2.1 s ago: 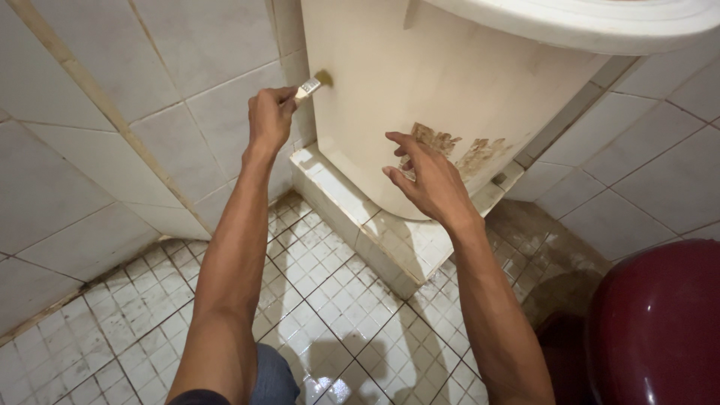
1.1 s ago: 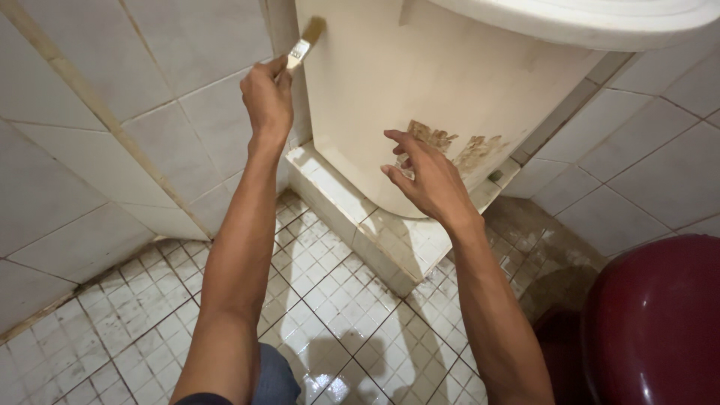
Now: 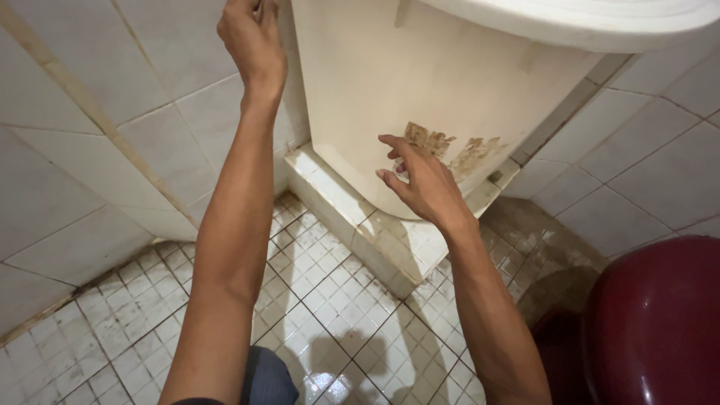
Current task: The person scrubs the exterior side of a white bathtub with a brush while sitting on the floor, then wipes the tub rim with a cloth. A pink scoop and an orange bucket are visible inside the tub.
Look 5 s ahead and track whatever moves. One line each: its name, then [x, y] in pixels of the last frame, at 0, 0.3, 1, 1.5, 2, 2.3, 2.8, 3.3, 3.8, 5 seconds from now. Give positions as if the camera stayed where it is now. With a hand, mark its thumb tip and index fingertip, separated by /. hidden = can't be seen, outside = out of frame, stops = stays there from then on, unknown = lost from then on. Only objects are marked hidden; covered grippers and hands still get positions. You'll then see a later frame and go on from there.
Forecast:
wooden paintbrush with orange tip: [288, 19] [287, 8] [267, 7] [285, 31] [296, 97] [300, 130] [303, 163] [305, 179] [348, 173] [631, 124]
left hand: [270, 1]/[263, 11] [278, 15]/[269, 20] [260, 17]/[257, 12] [276, 47]/[275, 30] [288, 110]/[285, 97] [294, 142]/[292, 131] [298, 172]/[296, 164] [300, 186]/[297, 180] [348, 179]/[342, 180] [639, 6]/outside
right hand: [378, 173]/[383, 137] [377, 173]/[383, 137] [377, 175]/[382, 139] [374, 177]/[378, 140] [370, 180]/[373, 145] [368, 180]/[370, 145] [368, 180]/[370, 146] [369, 182]/[371, 150] [378, 192]/[372, 153] [628, 117]/[609, 117]

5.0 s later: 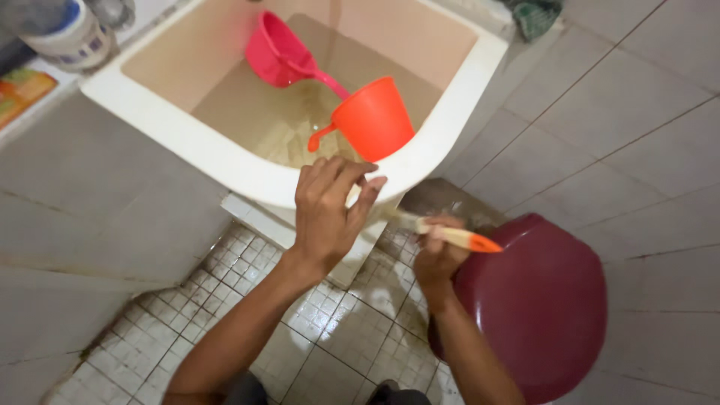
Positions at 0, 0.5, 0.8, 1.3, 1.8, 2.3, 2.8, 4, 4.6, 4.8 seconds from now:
wooden paintbrush with orange tip: [441, 233] [487, 150] [482, 137] [490, 104] [479, 43] [471, 32] [462, 51] outside stops
green checkered cloth: [533, 16] [533, 16] [533, 16] [533, 16] [533, 16] [483, 45] [606, 58] outside outside outside
left hand: [379, 183]/[371, 169] [388, 163]/[374, 144] [392, 168]/[376, 149] [395, 192]/[377, 174] [401, 199]/[382, 181] [488, 121]/[485, 95] [546, 138]/[549, 112] outside outside outside
right hand: [435, 229]/[429, 223] [493, 138]/[493, 136] [499, 127]/[491, 123] [507, 89]/[497, 91] [502, 25]/[489, 26] [494, 21]/[488, 11] [499, 57]/[482, 39] outside outside outside

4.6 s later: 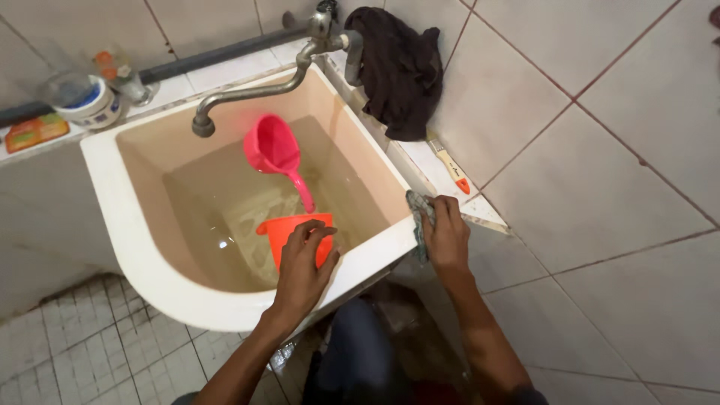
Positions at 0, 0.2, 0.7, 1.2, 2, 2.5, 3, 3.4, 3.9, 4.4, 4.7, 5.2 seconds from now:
green checkered cloth: [420, 218] [416, 223] [416, 234] [421, 256] [416, 246] [388, 271] [402, 252] [386, 266] [401, 249] [374, 263] [399, 238] [356, 261]
left hand: [337, 251]/[332, 232] [332, 239]/[326, 224] [330, 254]/[318, 238] [329, 270]/[314, 248] [326, 239]/[313, 218] [327, 239]/[313, 219] [327, 241]/[312, 216] [326, 240]/[311, 216] [328, 242]/[316, 220] stops
right hand: [422, 213]/[428, 198] [422, 210]/[422, 194] [420, 226]/[418, 208] [414, 246]/[418, 225] [412, 223]/[420, 208] [389, 247]/[393, 230] [409, 238]/[409, 218] [395, 256]/[395, 234] [402, 244]/[411, 228] [389, 256]/[386, 237] [411, 237]/[411, 216] [369, 264]/[368, 238]

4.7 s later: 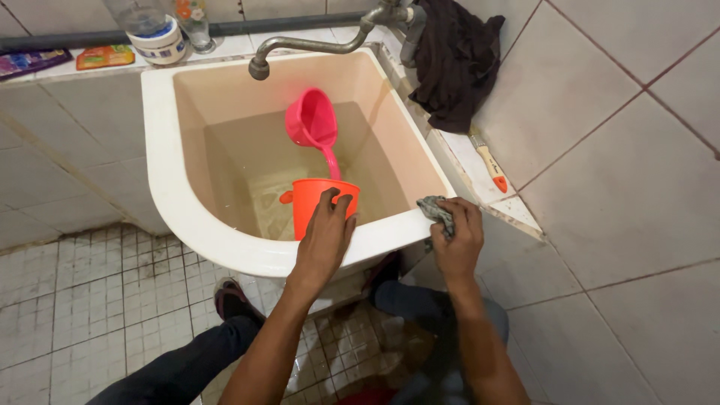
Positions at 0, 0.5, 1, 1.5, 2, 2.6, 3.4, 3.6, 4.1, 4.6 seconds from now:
green checkered cloth: [436, 215] [396, 229] [437, 213] [396, 226] [400, 226] [404, 228] [383, 236] [412, 222] [375, 230] [373, 234]
left hand: [355, 218]/[348, 198] [355, 218]/[347, 198] [354, 219]/[347, 200] [354, 221]/[346, 202] [351, 218]/[343, 202] [350, 218]/[343, 201] [333, 220]/[339, 196] [334, 219]/[339, 196] [341, 229]/[333, 209] [327, 232]/[319, 226]
right hand: [441, 224]/[443, 203] [397, 246]/[399, 219] [441, 224]/[441, 200] [392, 238]/[396, 214] [402, 240]/[401, 215] [398, 226]/[406, 215] [380, 243]/[382, 224] [409, 226]/[414, 211] [365, 237]/[373, 220] [370, 245]/[374, 224]

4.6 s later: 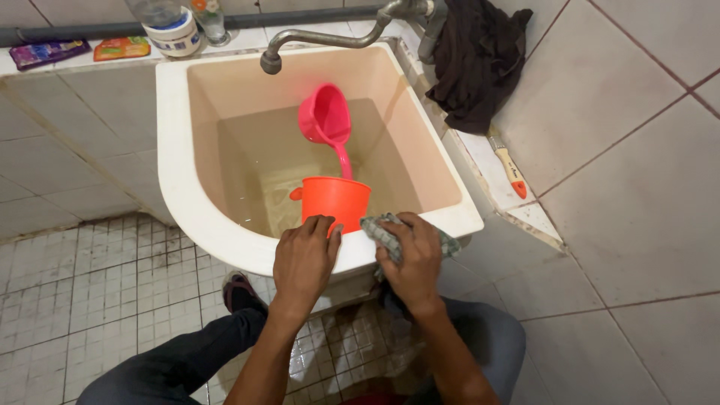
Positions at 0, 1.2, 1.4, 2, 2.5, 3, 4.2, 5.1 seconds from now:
green checkered cloth: [386, 234] [456, 218] [427, 230] [447, 222] [431, 233] [382, 239] [456, 220] [367, 239]
right hand: [382, 246]/[387, 224] [445, 224]/[455, 204] [425, 232]/[427, 212] [445, 228]/[446, 208] [433, 233]/[434, 216] [382, 247]/[381, 226] [457, 223]/[460, 207] [370, 252]/[368, 230]

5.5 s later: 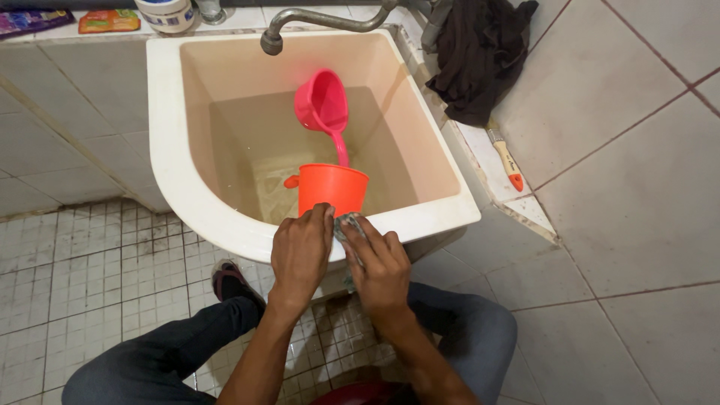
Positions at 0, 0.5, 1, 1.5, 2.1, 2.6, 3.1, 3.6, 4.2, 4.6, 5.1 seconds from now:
green checkered cloth: [348, 227] [417, 215] [399, 221] [354, 228] [298, 238] [353, 228] [350, 229] [306, 237] [299, 242] [340, 237] [308, 244]
left hand: [331, 211]/[325, 214] [331, 214]/[324, 216] [332, 214]/[325, 216] [330, 213]/[324, 212] [278, 216]/[282, 206] [267, 207]/[266, 213] [266, 206]/[267, 229] [263, 204]/[268, 227] [259, 207]/[271, 226] stops
right hand: [346, 246]/[346, 225] [420, 225]/[420, 204] [400, 231]/[402, 211] [355, 245]/[354, 220] [295, 260]/[290, 240] [361, 240]/[353, 222] [352, 239]/[355, 227] [306, 251]/[307, 237] [306, 261]/[301, 243] [346, 254]/[342, 237] [310, 265]/[308, 247]

